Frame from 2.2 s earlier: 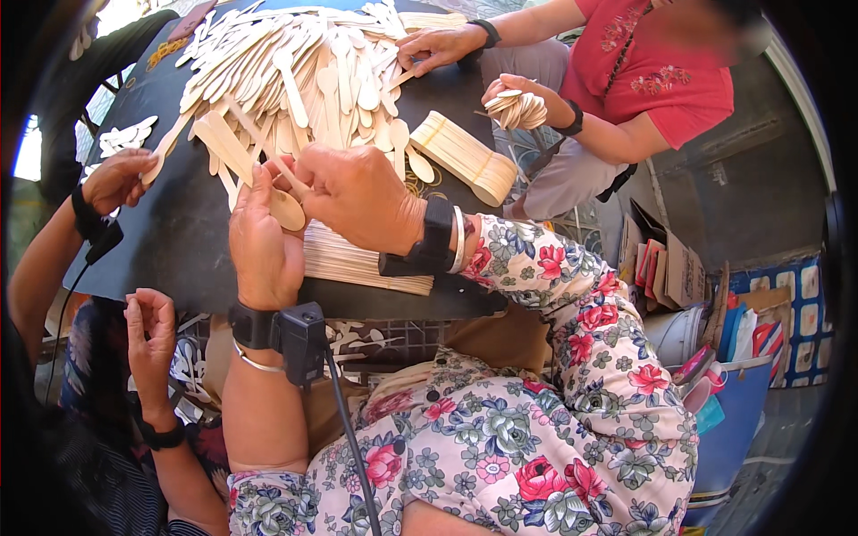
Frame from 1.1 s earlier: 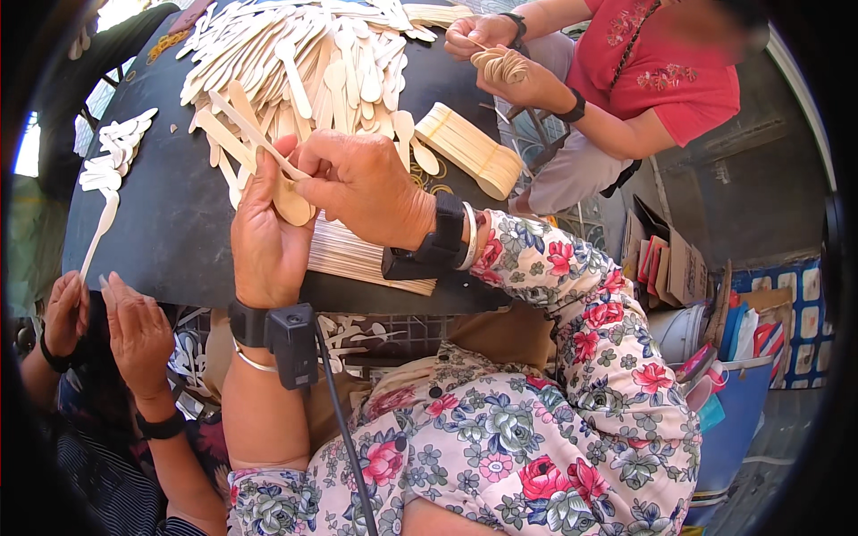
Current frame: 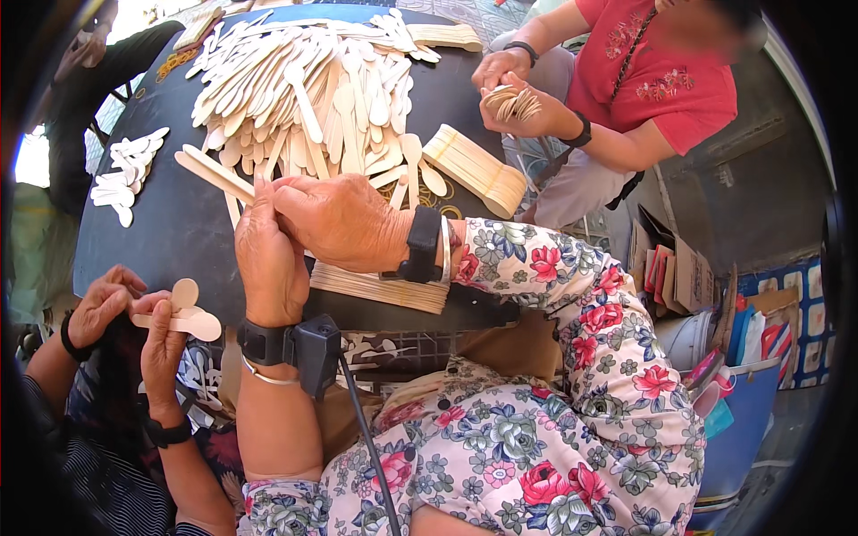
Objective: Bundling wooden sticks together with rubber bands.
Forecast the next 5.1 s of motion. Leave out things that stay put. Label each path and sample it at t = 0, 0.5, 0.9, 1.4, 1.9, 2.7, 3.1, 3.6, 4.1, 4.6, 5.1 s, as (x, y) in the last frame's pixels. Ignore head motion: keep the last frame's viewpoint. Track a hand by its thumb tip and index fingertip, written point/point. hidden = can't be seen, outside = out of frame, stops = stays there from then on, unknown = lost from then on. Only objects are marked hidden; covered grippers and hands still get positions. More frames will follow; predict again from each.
small handful of wooden spoons: (228, 181) (210, 186) (216, 174) (219, 160) (298, 161) (286, 170) (290, 171) (269, 162) (270, 162) (252, 168) (298, 168)
single wooden spoon: hidden hidden (324, 122) (325, 184) (329, 176) (335, 164) (306, 167) hidden hidden hidden hidden
single wooden spoon: hidden hidden hidden hidden hidden hidden hidden hidden hidden (305, 113) (350, 166)
left hand: (251, 182)/(289, 178) (224, 186)/(256, 200) (240, 178)/(262, 192) (238, 173)/(258, 193) (309, 184)/(322, 214) (308, 188)/(324, 205) (304, 186)/(325, 197) (284, 184)/(297, 201) (295, 187)/(303, 202) (282, 189)/(293, 196) (313, 190)/(326, 207)
right hand: (291, 219)/(281, 206) (319, 124)/(325, 113) (336, 142)/(344, 131) (355, 150)/(354, 151) (357, 144)/(356, 126) (350, 194)/(356, 200) (318, 204)/(323, 211) (366, 94)/(363, 88) (345, 86)/(336, 86) (336, 133)/(333, 126) (353, 176)/(344, 186)

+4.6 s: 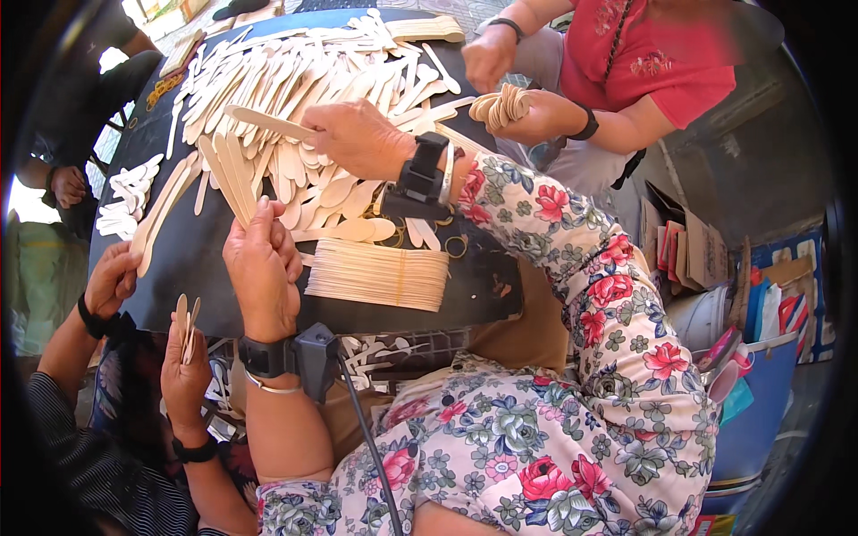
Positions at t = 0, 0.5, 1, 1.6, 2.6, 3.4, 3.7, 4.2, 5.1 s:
small handful of wooden spoons: (237, 188) (282, 183) (311, 180) (324, 187) (352, 200) (344, 197) (340, 198) (329, 196) (350, 181)
single wooden spoon: (284, 127) (330, 174) (323, 182) hidden hidden hidden hidden hidden hidden
left hand: (268, 204)/(280, 209) (298, 202)/(312, 216) (310, 204)/(328, 220) (319, 212)/(344, 229) (343, 214)/(367, 233) (335, 217)/(358, 240) (334, 215)/(358, 239) (328, 213)/(354, 231) (349, 236)/(363, 249)
right hand: (316, 143)/(313, 136) (333, 183)/(327, 194) (321, 196)/(328, 203) (332, 164)/(331, 169) (343, 164)/(331, 163) (354, 170)/(333, 158) (357, 175)/(330, 157) (360, 166)/(346, 159) (336, 194)/(331, 176)

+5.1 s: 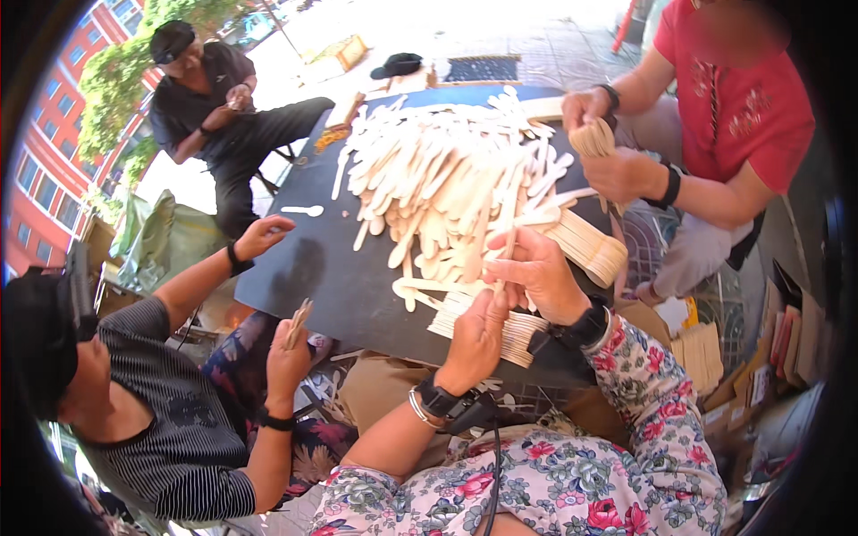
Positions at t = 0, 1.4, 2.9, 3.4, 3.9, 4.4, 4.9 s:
small handful of wooden spoons: (507, 257) (473, 360) (520, 265) (515, 292) (521, 304) (524, 304) (543, 322)
left hand: (500, 300)/(509, 312) (452, 328)/(447, 318) (480, 314)/(464, 288) (494, 346)/(487, 307) (495, 345)/(494, 311) stops
right hand: (496, 268)/(492, 251) (477, 367)/(477, 367) (533, 284)/(531, 268) (531, 304)/(529, 291) (531, 319)/(532, 310) (532, 319)/(532, 307) (559, 334)/(555, 321)

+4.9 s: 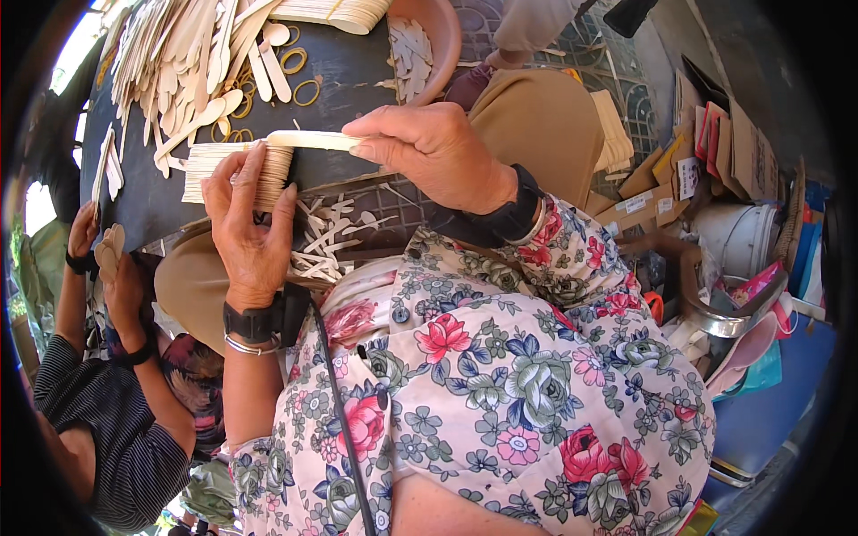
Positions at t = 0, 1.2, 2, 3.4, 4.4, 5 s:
rubber-banded bundle of wooden spoons: (239, 174) (241, 172) (239, 174) (241, 171) (231, 167) (203, 201)
small handful of wooden spoons: (328, 139) hidden (318, 145) (308, 159) (274, 144) (229, 173)
left hand: (285, 193)/(264, 148) (281, 186)/(261, 154) (279, 186)/(259, 149) (289, 184)/(270, 153) (203, 209)/(171, 204) (224, 184)/(227, 149)

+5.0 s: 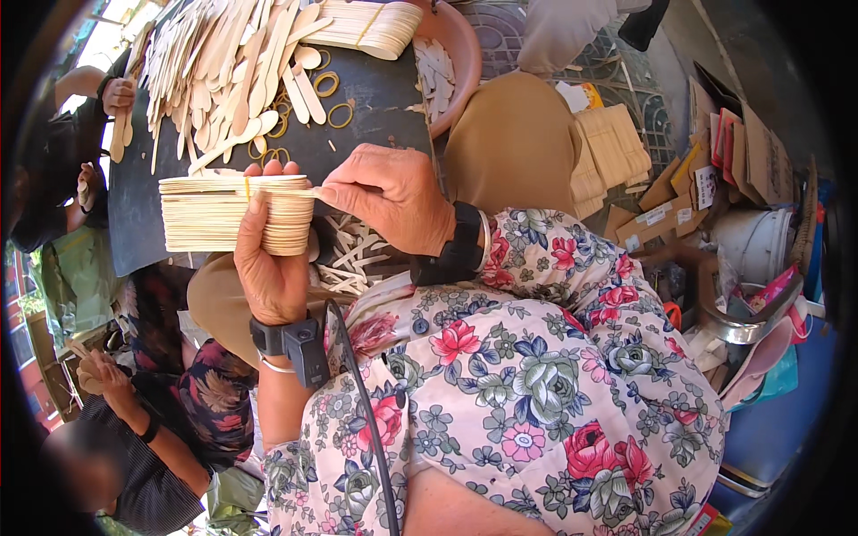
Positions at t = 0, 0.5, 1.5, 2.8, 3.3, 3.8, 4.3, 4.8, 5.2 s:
rubber-banded bundle of wooden spoons: (237, 214) (246, 207) (241, 194) (262, 172) (274, 165) (282, 167) (294, 168) (324, 177) (334, 173)
small handful of wooden spoons: (261, 190) (241, 171) hidden hidden hidden hidden hidden hidden hidden
left hand: (257, 200)/(259, 169) (277, 193)/(277, 159) (253, 194)/(259, 181) (299, 193)/(293, 178) (282, 191)/(251, 143) (295, 170)/(272, 126) (285, 151)/(279, 126) (254, 174)/(248, 159) (347, 205)/(312, 146)
right hand: (327, 199)/(333, 191) (316, 169)/(322, 164) (293, 210)/(278, 190) (325, 184)/(313, 149) (328, 187)/(335, 156) (326, 187)/(334, 159) (329, 185)/(322, 158) (346, 120)/(342, 108) (357, 139)/(341, 122)

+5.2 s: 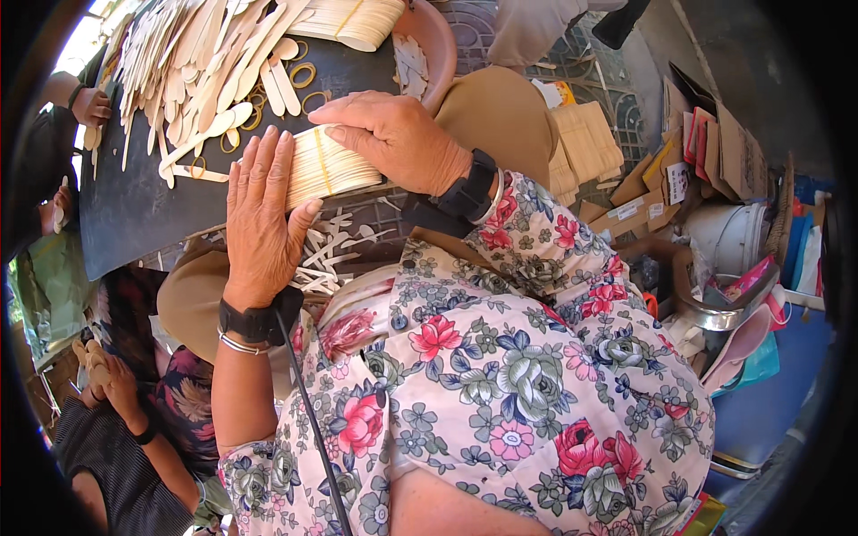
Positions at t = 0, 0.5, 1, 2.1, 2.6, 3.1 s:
right hand: (336, 130)/(320, 113) (337, 145)/(329, 118) (334, 159)/(329, 118) (339, 163)/(335, 113) (346, 175)/(339, 107) (354, 179)/(341, 103)

